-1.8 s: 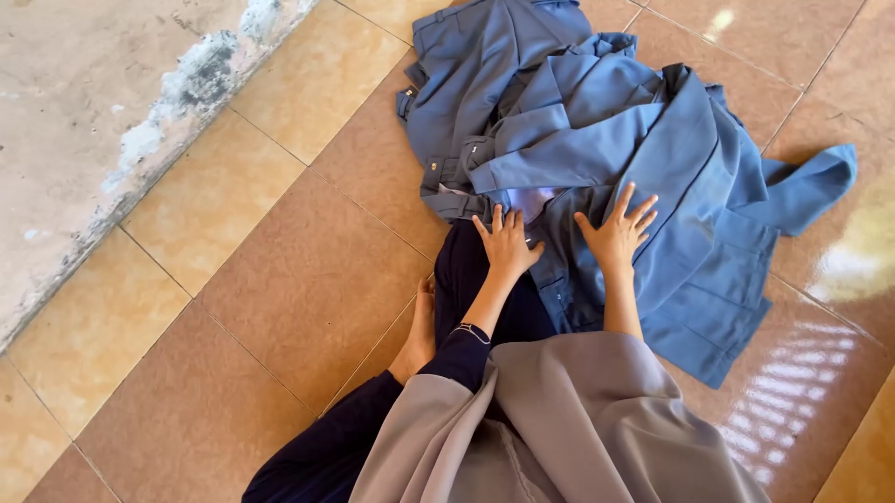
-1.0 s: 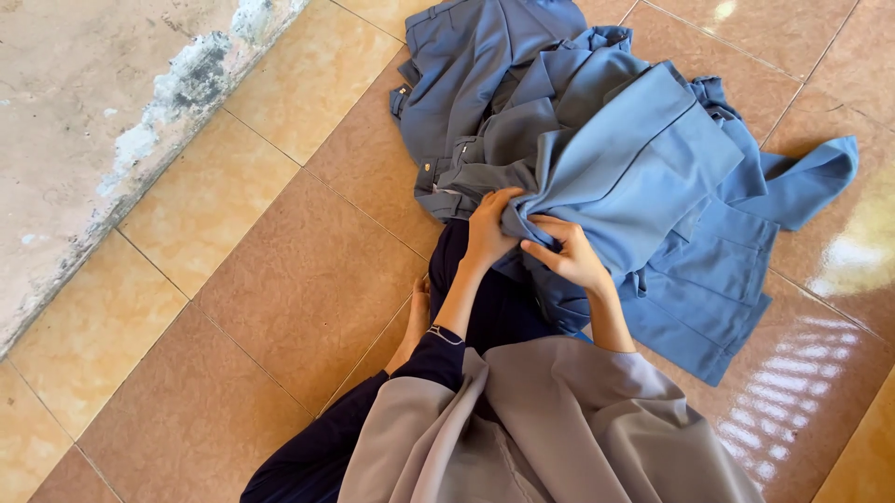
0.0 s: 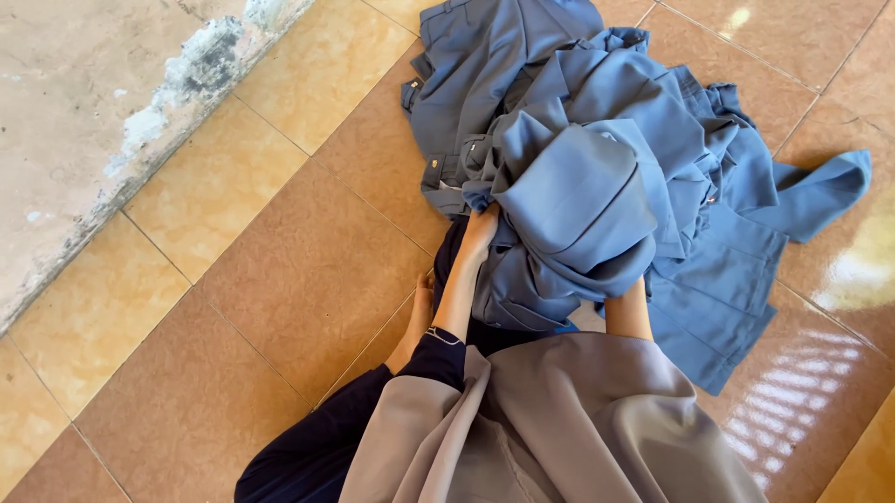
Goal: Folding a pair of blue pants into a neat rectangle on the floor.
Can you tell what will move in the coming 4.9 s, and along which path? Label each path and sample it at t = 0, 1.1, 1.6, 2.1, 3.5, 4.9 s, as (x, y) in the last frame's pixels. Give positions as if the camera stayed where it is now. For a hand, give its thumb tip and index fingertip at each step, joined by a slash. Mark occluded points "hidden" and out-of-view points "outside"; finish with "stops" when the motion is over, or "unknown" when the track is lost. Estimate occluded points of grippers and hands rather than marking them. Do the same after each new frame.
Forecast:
blue pants: (573, 210) (305, 262) (295, 286) (280, 294) (329, 277) (327, 288)
left hand: (493, 192)/(495, 187) (244, 320)/(224, 315) (328, 335)/(309, 345) (342, 341)/(318, 334) (343, 358)/(342, 363) (293, 373)/(297, 372)
right hand: (593, 196)/(611, 174) (362, 189)/(373, 190) (400, 253)/(403, 245) (313, 333)/(270, 335) (310, 322)/(300, 299) (298, 290)/(295, 286)

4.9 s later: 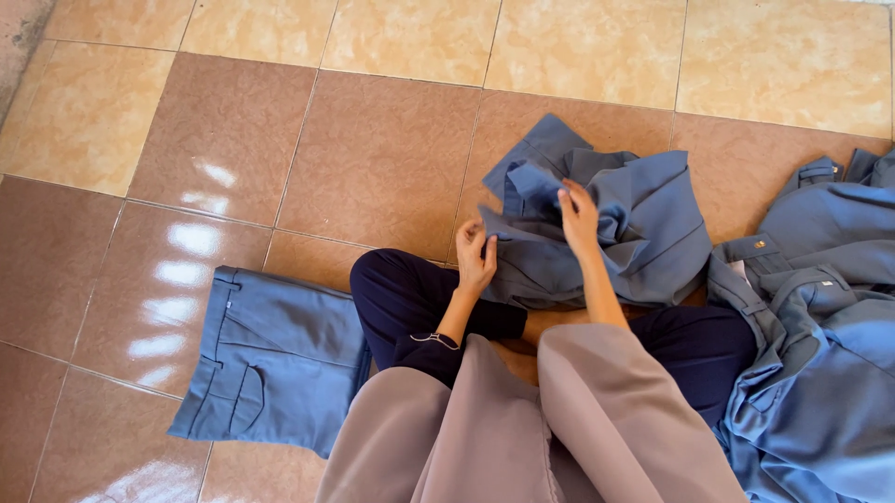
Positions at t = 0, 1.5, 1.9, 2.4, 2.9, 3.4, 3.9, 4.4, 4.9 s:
blue pants: (594, 224) (556, 216) (524, 212) (555, 192) (564, 167) (555, 189) (557, 188) (553, 186) (493, 166)
left hand: (493, 236)/(493, 237) (455, 179)/(444, 183) (424, 154)/(416, 158) (422, 144)/(414, 128) (413, 185)/(414, 174) (561, 281)/(558, 269) (538, 275)/(543, 257) (488, 235)/(490, 233) (453, 127)/(457, 131)
right hand: (562, 191)/(560, 185) (593, 183)/(588, 187) (577, 245)/(587, 220) (700, 160)/(706, 160) (642, 237)/(645, 238) (615, 258)/(614, 260) (612, 258)/(612, 262) (599, 262)/(605, 265) (534, 261)/(543, 257)

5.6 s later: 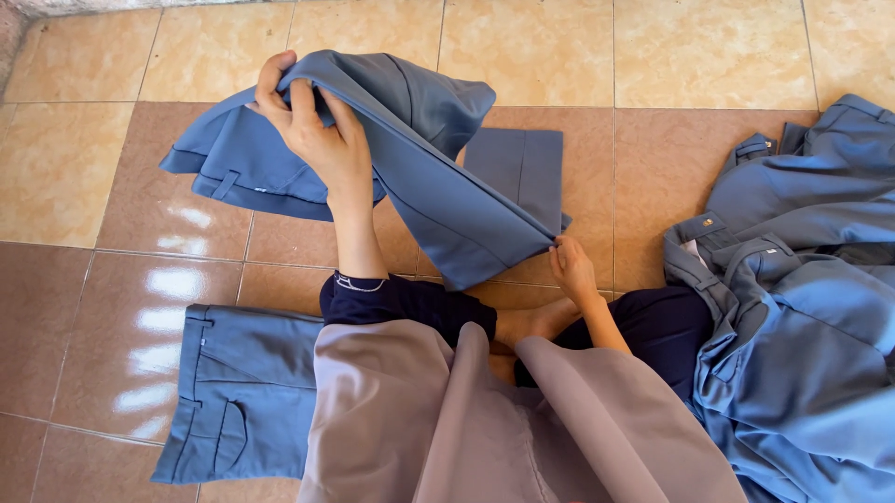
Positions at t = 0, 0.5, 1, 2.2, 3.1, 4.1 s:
blue pants: (413, 161) (453, 179) (491, 148) (486, 188) (415, 198) (428, 204)
left hand: (311, 87)/(330, 92) (319, 118)/(302, 130) (350, 111)/(332, 109) (460, 246)/(447, 216) (453, 253)/(433, 214) (455, 249)/(430, 214)
right hand: (551, 248)/(555, 240) (708, 204)/(699, 195) (744, 140)/(744, 136) (593, 238)/(601, 233) (549, 233)/(552, 219) (618, 231)/(665, 237)

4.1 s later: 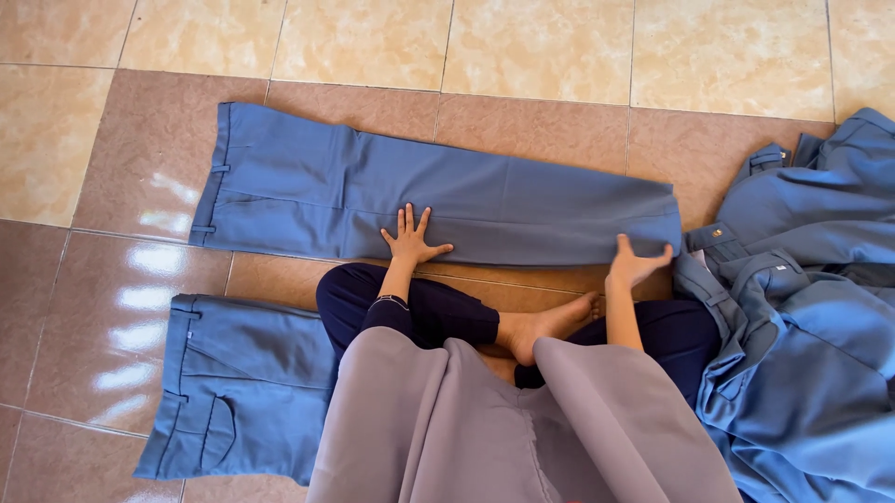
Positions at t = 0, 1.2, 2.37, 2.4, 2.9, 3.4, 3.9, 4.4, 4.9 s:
blue pants: (427, 198) (403, 188) (402, 198) (403, 198) (382, 193) (372, 194) (489, 193) (529, 200) (530, 201)
left hand: (454, 247)/(428, 208) (426, 225)/(396, 201) (521, 240)/(513, 237) (518, 238)/(512, 234) (405, 206)/(401, 197) (391, 221)/(366, 210) (423, 226)/(408, 201) (447, 240)/(423, 206) (448, 239)/(422, 206)
right hand: (620, 237)/(668, 245) (642, 226)/(651, 222) (523, 262)/(524, 248) (523, 262)/(525, 245) (545, 249)/(556, 238) (510, 241)/(523, 228) (658, 230)/(649, 221) (589, 222)/(592, 214) (573, 246)/(577, 242)

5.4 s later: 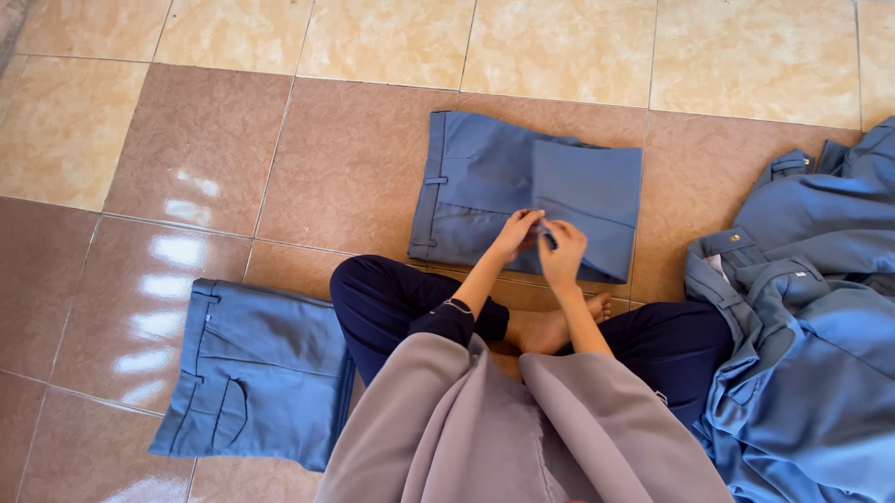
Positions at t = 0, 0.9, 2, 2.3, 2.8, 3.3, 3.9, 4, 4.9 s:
blue pants: (529, 196) (492, 192) (516, 183) (523, 182) (523, 185) (524, 186) (525, 194) stops
left hand: (544, 209)/(535, 211) (482, 268)/(474, 227) (474, 255)/(477, 215) (465, 235)/(449, 217) (466, 242)/(457, 225) (476, 234)/(466, 231) (471, 240)/(461, 239) (469, 238)/(459, 236) (469, 239)/(444, 217)
right hand: (539, 231)/(538, 221) (552, 246)/(557, 222) (553, 264)/(561, 245) (571, 247)/(579, 239) (563, 247)/(573, 238) (553, 245)/(563, 236) (554, 253)/(563, 244) (558, 247)/(565, 242) (564, 245)/(596, 242)

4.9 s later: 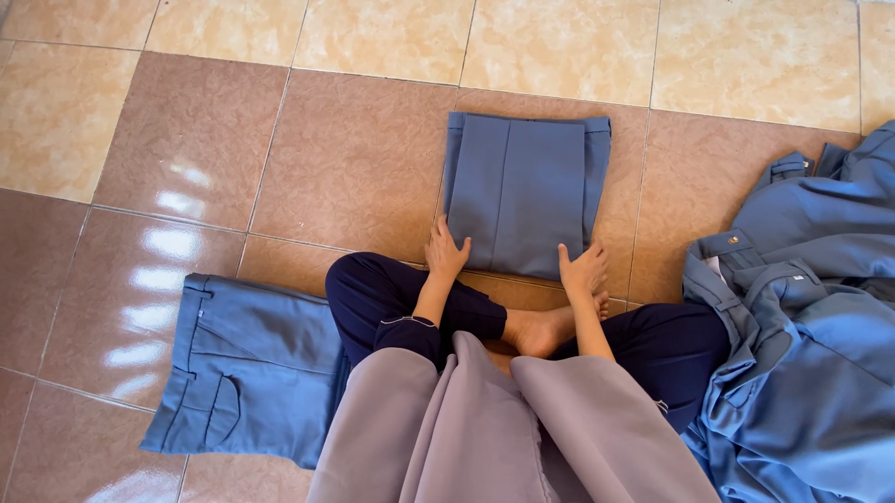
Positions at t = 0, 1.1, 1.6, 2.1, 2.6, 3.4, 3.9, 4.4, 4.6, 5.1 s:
blue pants: (523, 193) (569, 166) (546, 183) (546, 185) (531, 192) (533, 195) (534, 195) (534, 195) (534, 195) (534, 204)
left hand: (468, 238)/(443, 215) (588, 262)/(590, 243) (508, 235)/(501, 221) (487, 243)/(474, 233) (454, 237)/(453, 239) (459, 226)/(463, 231) (454, 230)/(454, 232) (454, 229)/(453, 234) (451, 231)/(454, 235) (469, 251)/(450, 240)
right hand: (562, 245)/(594, 242) (478, 222)/(491, 194) (546, 205)/(552, 195) (594, 250)/(614, 239) (596, 247)/(599, 247) (594, 242)/(596, 246) (601, 240)/(603, 244) (606, 241)/(606, 242) (607, 242)/(606, 243) (579, 263)/(589, 256)

